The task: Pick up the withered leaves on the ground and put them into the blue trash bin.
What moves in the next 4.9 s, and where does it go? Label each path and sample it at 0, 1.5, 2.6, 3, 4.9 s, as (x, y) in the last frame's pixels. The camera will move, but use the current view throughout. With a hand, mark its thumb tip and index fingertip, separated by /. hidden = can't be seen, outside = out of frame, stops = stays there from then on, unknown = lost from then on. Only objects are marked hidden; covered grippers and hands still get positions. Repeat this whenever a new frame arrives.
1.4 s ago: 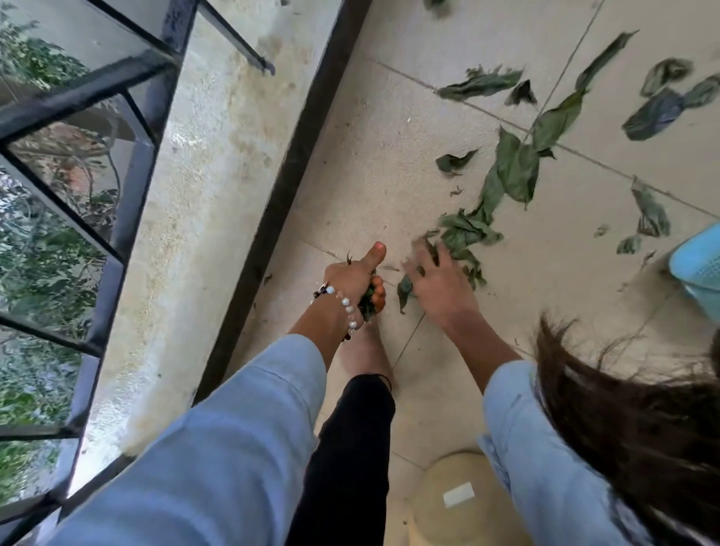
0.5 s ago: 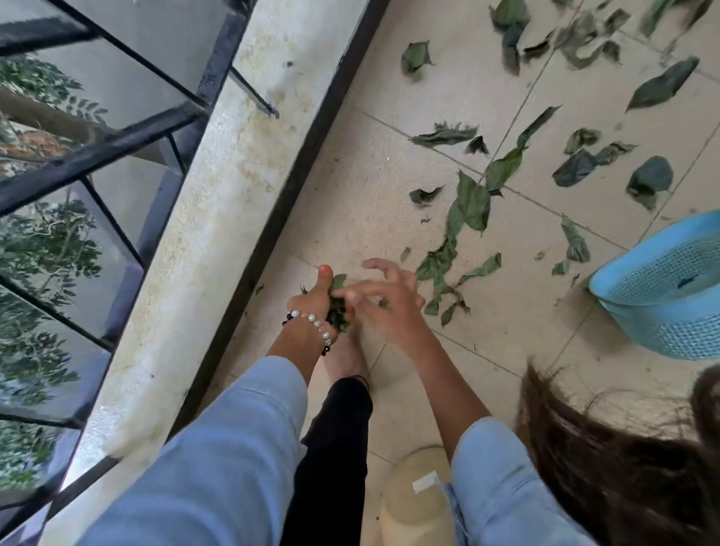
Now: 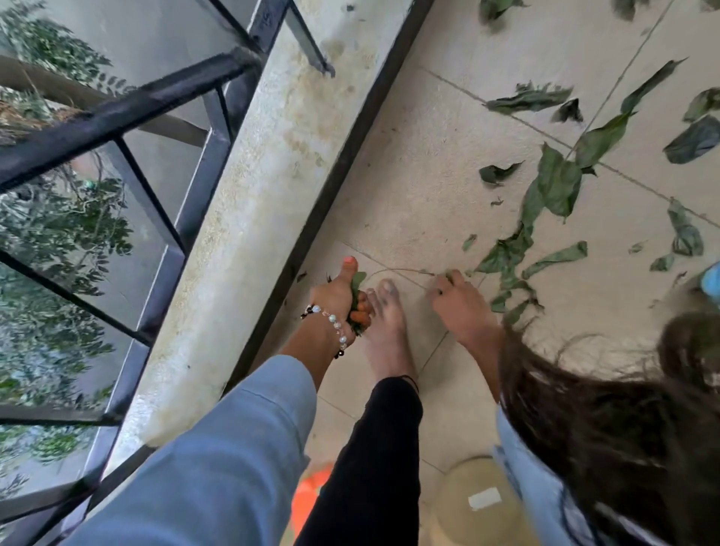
bunch of withered leaves: (358, 299) (471, 288) (439, 304) (461, 284) hidden
left hand: (355, 259)/(363, 284) (498, 171)/(505, 270) (455, 282)/(461, 289) (471, 260)/(474, 271) unknown
right hand: (446, 296)/(434, 286) (452, 356)/(418, 255) (506, 297)/(506, 279) (519, 287)/(505, 254) (466, 267)/(461, 256)

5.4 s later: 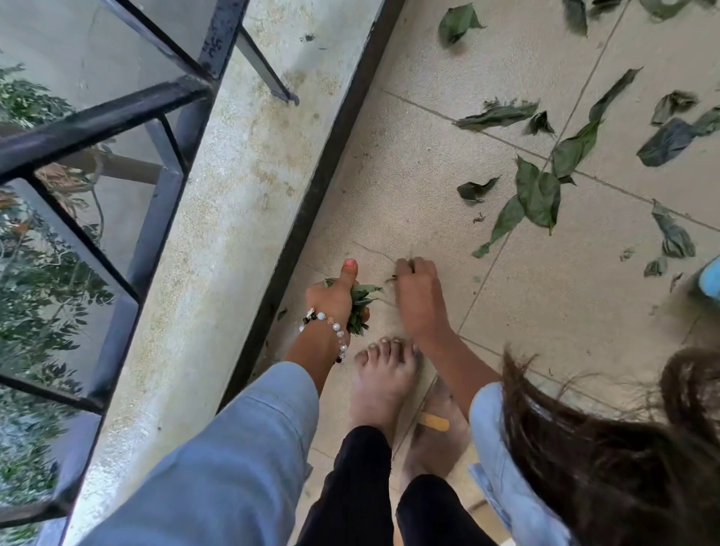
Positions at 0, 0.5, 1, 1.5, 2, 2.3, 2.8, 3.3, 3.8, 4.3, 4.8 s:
bunch of withered leaves: hidden (350, 312) hidden hidden hidden hidden hidden hidden outside outside outside
right hand: (409, 285)/(408, 271) (405, 261)/(403, 274) unknown

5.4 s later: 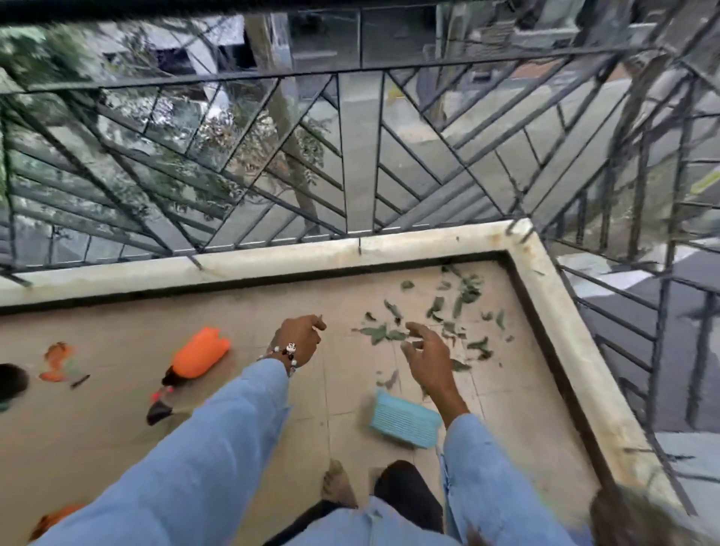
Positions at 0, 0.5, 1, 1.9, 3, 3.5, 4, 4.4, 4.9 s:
left hand: (304, 334)/(320, 329) (296, 283)/(307, 282) (317, 255)/(326, 255) (384, 285)/(390, 285) (372, 287)/(371, 291) (382, 293)/(374, 297) (380, 300)/(374, 302) (386, 295)/(375, 302) (388, 285)/(383, 294)
right hand: (403, 344)/(403, 327) (372, 288)/(369, 284) (348, 285)/(349, 284) (329, 317)/(331, 317) (364, 319)/(365, 315) (379, 300)/(380, 302) (361, 326)/(362, 323) (369, 333)/(373, 331) (374, 286)/(377, 283)

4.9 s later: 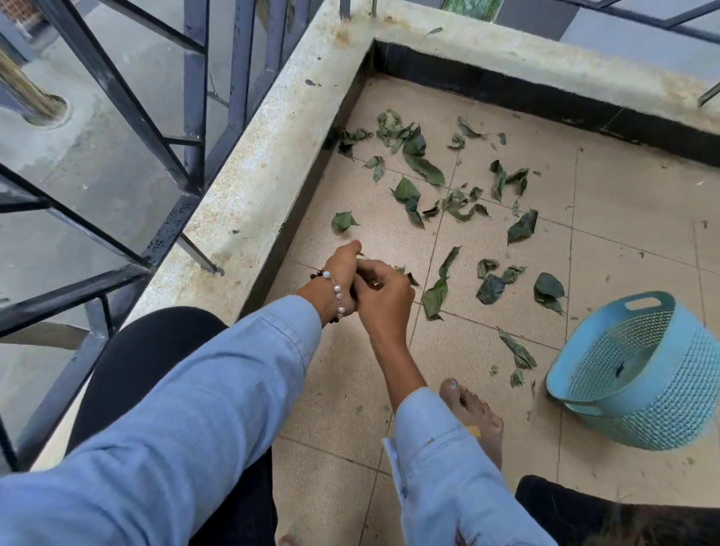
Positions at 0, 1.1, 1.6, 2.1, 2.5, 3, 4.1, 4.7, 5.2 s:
bunch of green leaves: (362, 276) (325, 264) (347, 267) (371, 255) (387, 273) (378, 260) (337, 230) (290, 238) (312, 238)
long ragged leaf: hidden (361, 284) (388, 256) hidden hidden hidden hidden hidden hidden
left hand: (360, 243)/(374, 265) (309, 254)/(328, 254) (326, 250)/(344, 256) (364, 228)/(381, 252) (373, 247)/(386, 258) (374, 252)/(388, 247) (336, 224)/(348, 232) (283, 227)/(301, 237) (300, 215)/(313, 243)
right hand: (354, 273)/(351, 261) (369, 288)/(362, 269) (375, 268)/(381, 257) (367, 278)/(355, 274) (418, 297)/(402, 282) (433, 299)/(427, 290) (330, 235)/(320, 234) (337, 241)/(336, 238) (348, 232)/(360, 238)

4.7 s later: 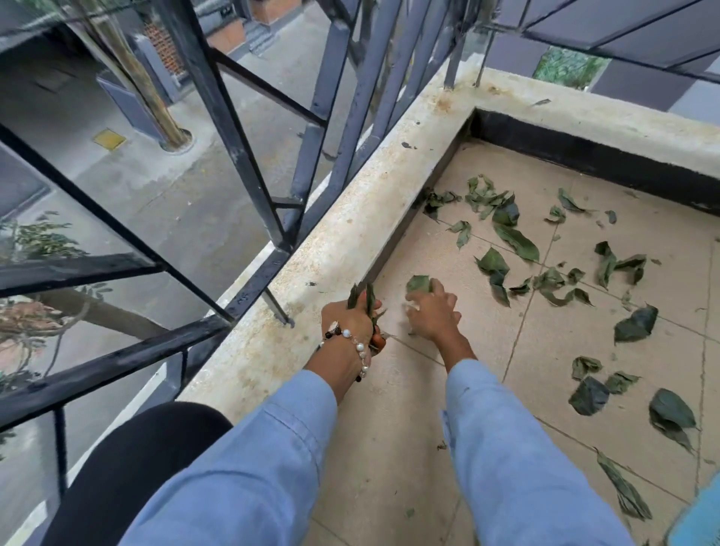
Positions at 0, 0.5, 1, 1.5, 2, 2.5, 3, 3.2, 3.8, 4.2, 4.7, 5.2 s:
bunch of green leaves: (367, 304) (389, 309) (376, 316) (381, 321) (464, 294) (599, 343) (537, 384) (527, 386) (544, 448) (540, 466) (558, 489) (555, 487)
small rounded green leaf: (419, 286) (429, 296) (440, 306) hidden hidden hidden hidden hidden hidden hidden hidden hidden
shriveled pale leaf: (622, 487) (622, 487) (622, 487) (622, 487) (622, 487) (622, 487) (611, 491) (606, 492) (593, 496) (580, 515) hidden hidden
left hand: (361, 291)/(378, 306) (381, 282)/(390, 314) (369, 284)/(373, 322) (375, 286)/(379, 322) (455, 271)/(476, 290) (572, 317)/(615, 317) (538, 334)/(554, 365) (531, 342)/(539, 371) (553, 398)/(565, 436) (555, 417)/(563, 455) (585, 442)/(577, 479) (580, 454)/(583, 478)
right hand: (410, 307)/(409, 303) (426, 303)/(440, 314) (401, 343)/(418, 310) (410, 349)/(408, 348) (473, 284)/(460, 259) (603, 338)/(581, 312) (577, 373)/(552, 360) (611, 442)/(607, 424) (598, 513)/(600, 486) (589, 522)/(586, 510) (590, 501)/(573, 473) outside

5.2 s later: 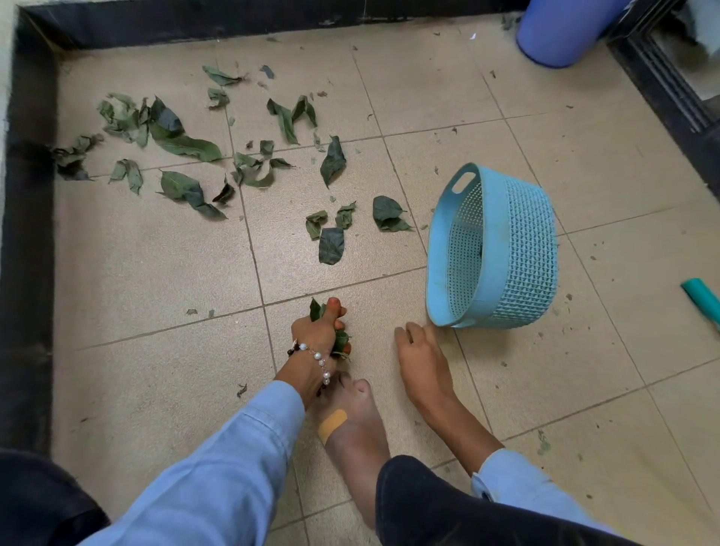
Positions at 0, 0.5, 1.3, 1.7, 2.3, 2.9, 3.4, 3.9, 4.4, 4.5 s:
bunch of green leaves: (336, 339) (335, 306) (264, 281) (256, 284) (263, 292) (280, 279) (270, 269) (202, 260) (186, 267) (186, 270)
round dark leaf: (389, 214) (389, 214) (345, 215) (316, 220) hidden hidden hidden hidden hidden hidden
pointed dark leaf: (333, 161) (333, 161) (333, 161) (333, 161) (333, 161) (333, 161) (333, 161) (306, 167) (226, 195) (233, 203)
left hand: (338, 299)/(349, 315) (345, 271)/(352, 292) (256, 250)/(267, 259) (247, 253)/(257, 263) (253, 264)/(265, 274) (268, 259)/(283, 259) (251, 227)/(271, 245) (187, 226)/(198, 244) (168, 234)/(181, 252) (168, 238)/(181, 255)
right hand: (416, 366)/(404, 346) (343, 275)/(338, 261) (339, 213)/(333, 197) (306, 214)/(302, 204) (321, 259)/(319, 235) (277, 259)/(258, 249) (279, 203)/(269, 228) (313, 163)/(312, 160) (237, 196)/(226, 181) (245, 191)/(234, 190)

